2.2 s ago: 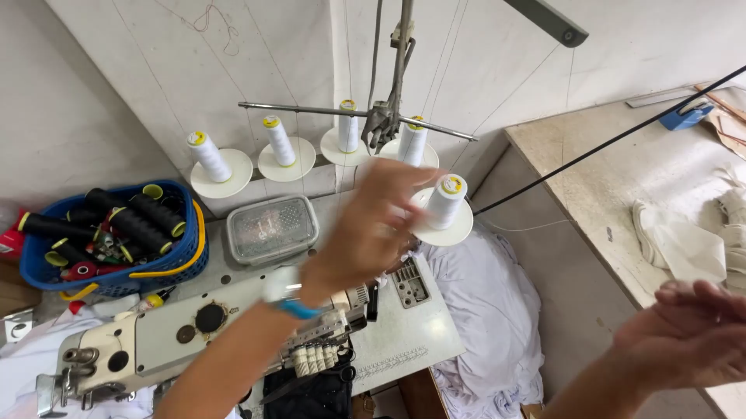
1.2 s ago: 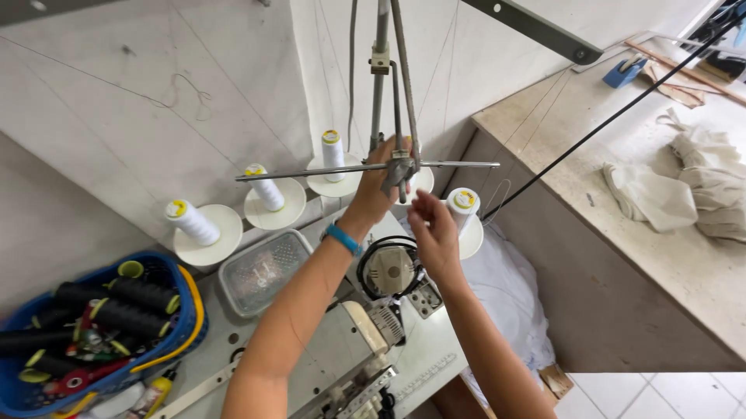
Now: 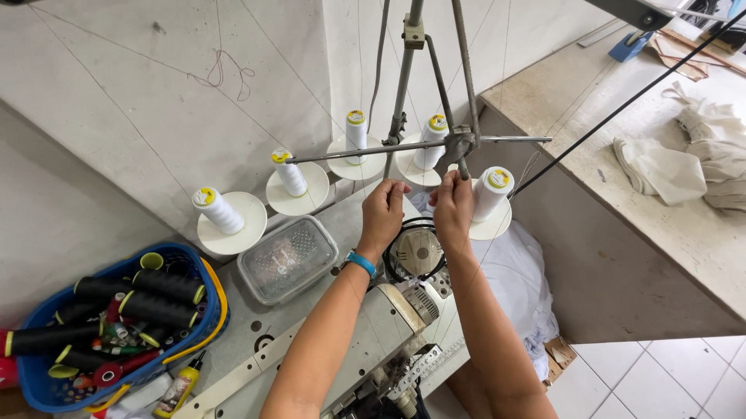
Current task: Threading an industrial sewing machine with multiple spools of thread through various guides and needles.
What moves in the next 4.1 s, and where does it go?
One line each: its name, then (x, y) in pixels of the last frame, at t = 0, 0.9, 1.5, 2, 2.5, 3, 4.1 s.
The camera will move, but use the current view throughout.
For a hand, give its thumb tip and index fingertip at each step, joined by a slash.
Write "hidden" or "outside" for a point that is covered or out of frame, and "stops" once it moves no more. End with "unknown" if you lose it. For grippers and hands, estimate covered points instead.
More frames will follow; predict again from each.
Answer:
white thread strand: (420, 189) (389, 177) (412, 180) (429, 235) (449, 229) (396, 196) (407, 203)
left hand: (398, 184)/(408, 192) (381, 178)/(391, 182) (392, 180)/(400, 189) (433, 189)/(440, 207) (443, 197)/(447, 218) (376, 201)/(382, 225) (413, 197)/(413, 191)
right hand: (450, 177)/(443, 181) (425, 159)/(417, 153) (435, 179)/(432, 179) (431, 262)/(428, 257) (467, 234)/(452, 231) (437, 154)/(433, 156) (406, 212)/(398, 213)

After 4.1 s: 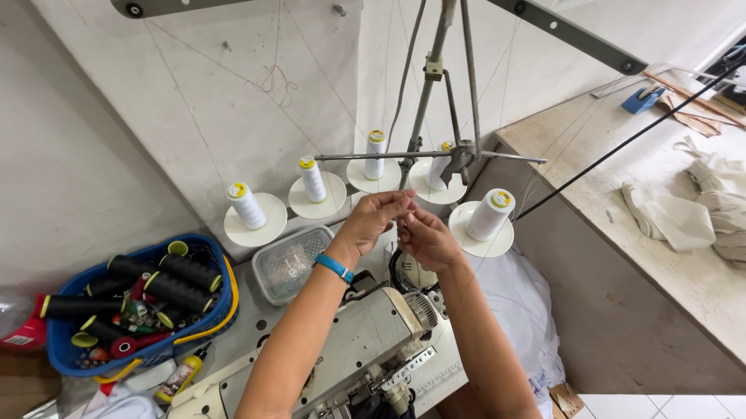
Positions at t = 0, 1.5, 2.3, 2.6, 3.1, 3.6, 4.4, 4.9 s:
white thread strand: (409, 206) (452, 170) (447, 173) (447, 174) (446, 172) (481, 201) hidden hidden
left hand: (414, 199)/(415, 195) (442, 172)/(444, 174) (439, 173)/(439, 180) (438, 169)/(434, 174) (440, 171)/(440, 177) (416, 149)/(415, 138) (335, 205)/(343, 205) (348, 202)/(354, 202)
right hand: (408, 216)/(401, 216) (455, 179)/(462, 183) (452, 184)/(463, 181) (453, 185)/(456, 191) (445, 182)/(451, 185) (493, 200)/(493, 205) (376, 172)/(371, 158) (362, 162)/(367, 155)

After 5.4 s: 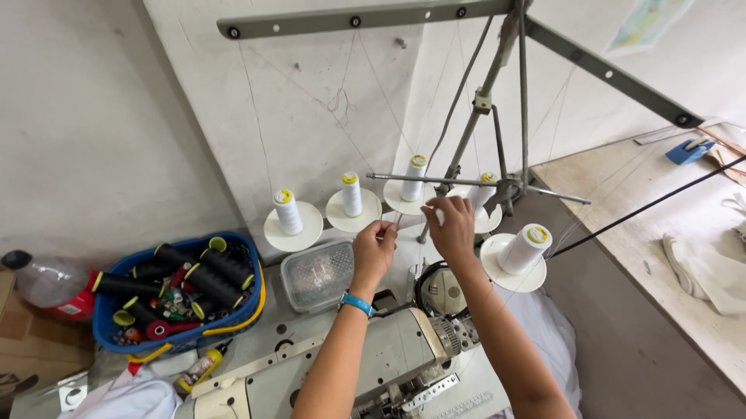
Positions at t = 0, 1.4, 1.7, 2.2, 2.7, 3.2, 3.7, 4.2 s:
white thread strand: (408, 216) (453, 250) (452, 225) (433, 202) (433, 213) (447, 231) (453, 216) (432, 183)
left hand: (392, 228)/(397, 229) (454, 247)/(460, 243) (441, 210)/(445, 220) (410, 191)/(410, 194) (429, 233)/(432, 242) (447, 220)/(465, 210) (445, 218)/(441, 214) (426, 180)/(423, 183)
right hand: (423, 207)/(428, 204) (441, 261)/(442, 265) (462, 239)/(462, 239) (468, 213)/(470, 216) (438, 207)/(443, 209) (446, 239)/(447, 238) (473, 208)/(472, 205) (450, 187)/(443, 178)

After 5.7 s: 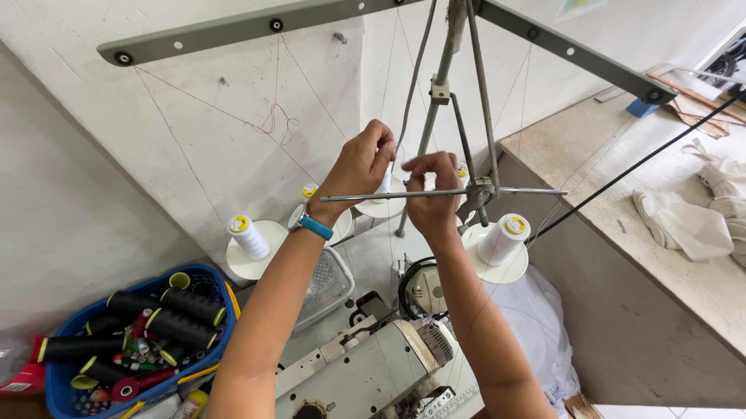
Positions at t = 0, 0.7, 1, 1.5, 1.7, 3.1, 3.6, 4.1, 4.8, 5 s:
white thread strand: (397, 158) (400, 149) (389, 156) (404, 183) hidden hidden hidden hidden hidden hidden
white thread strand: hidden hidden hidden hidden hidden hidden (330, 236) (347, 227) (360, 244) (346, 241)
left hand: (391, 143)/(391, 148) (395, 148)/(394, 156) (393, 151)/(394, 159) (365, 158)/(366, 155) (312, 174)/(311, 170) (176, 238)/(201, 258) (325, 236)/(321, 226) (353, 264)/(353, 264) (348, 267)/(347, 269) (348, 265)/(346, 267)
right hand: (419, 174)/(418, 177) (413, 155)/(403, 155) (389, 157)/(393, 150) (470, 172)/(470, 169) (424, 178)/(414, 190) (334, 146)/(328, 149) (334, 236)/(332, 240) (341, 195)/(338, 187) (372, 210)/(373, 217) (357, 202)/(348, 189)

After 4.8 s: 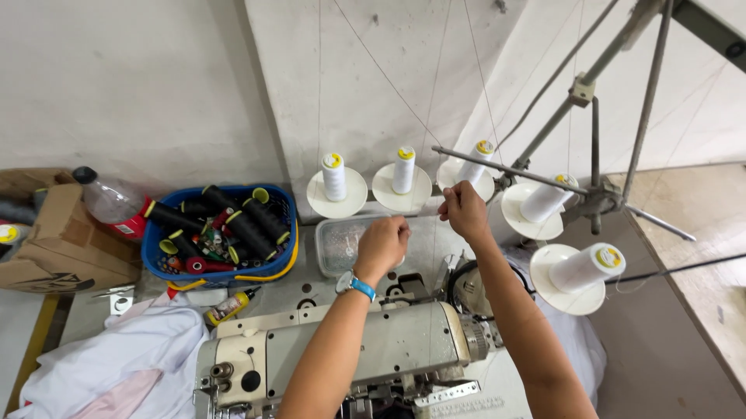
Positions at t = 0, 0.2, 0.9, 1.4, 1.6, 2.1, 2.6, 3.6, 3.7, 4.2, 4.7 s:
white thread strand: (425, 218) (413, 209) (417, 215) (418, 228) (420, 234) (421, 236) (418, 236) (434, 240) (436, 234) (433, 200) (424, 210)
left hand: (407, 234)/(405, 235) (407, 232)/(405, 234) (413, 218)/(414, 220) (418, 213)/(418, 216) (418, 213)/(419, 216) (410, 205)/(416, 213) (411, 208)/(415, 215) (410, 198)/(409, 197) (431, 210)/(442, 213) (410, 205)/(411, 201) (419, 209)/(421, 208)
right hand: (449, 189)/(446, 197) (436, 177)/(432, 162) (421, 214)/(422, 212) (422, 244)/(425, 248) (426, 254)/(426, 256) (433, 250)/(422, 252) (443, 239)/(418, 248) (437, 240)/(437, 244) (437, 239)/(438, 243) (462, 202)/(458, 207) (430, 210)/(428, 214)

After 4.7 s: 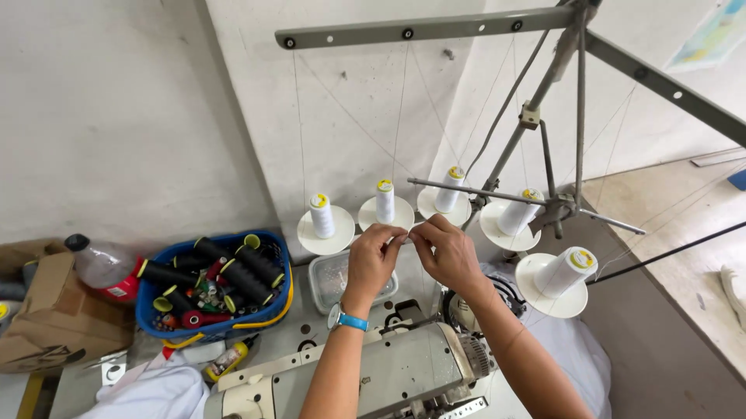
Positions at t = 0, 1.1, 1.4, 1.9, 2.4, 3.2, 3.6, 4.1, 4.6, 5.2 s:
white thread strand: (409, 235) (389, 231) (394, 235) (394, 239) hidden hidden hidden hidden hidden hidden
white thread strand: hidden hidden hidden hidden hidden (265, 240) (268, 252) (295, 254) (295, 238) (321, 308)
left hand: (405, 234)/(406, 233) (385, 236)/(383, 241) (390, 232)/(390, 237) (389, 234)/(393, 240) (310, 196)/(291, 184) (251, 253)/(264, 257) (260, 260)/(274, 266) (262, 266)/(276, 273) (285, 271)/(293, 277) (328, 322)/(333, 332)
right hand: (414, 234)/(413, 238) (401, 233)/(393, 226) (407, 236)/(400, 236) (399, 240)/(396, 240) (524, 317)/(535, 315) (308, 197)/(309, 186) (316, 219)/(316, 196) (318, 219)/(324, 214) (303, 196)/(316, 198) (333, 311)/(336, 319)

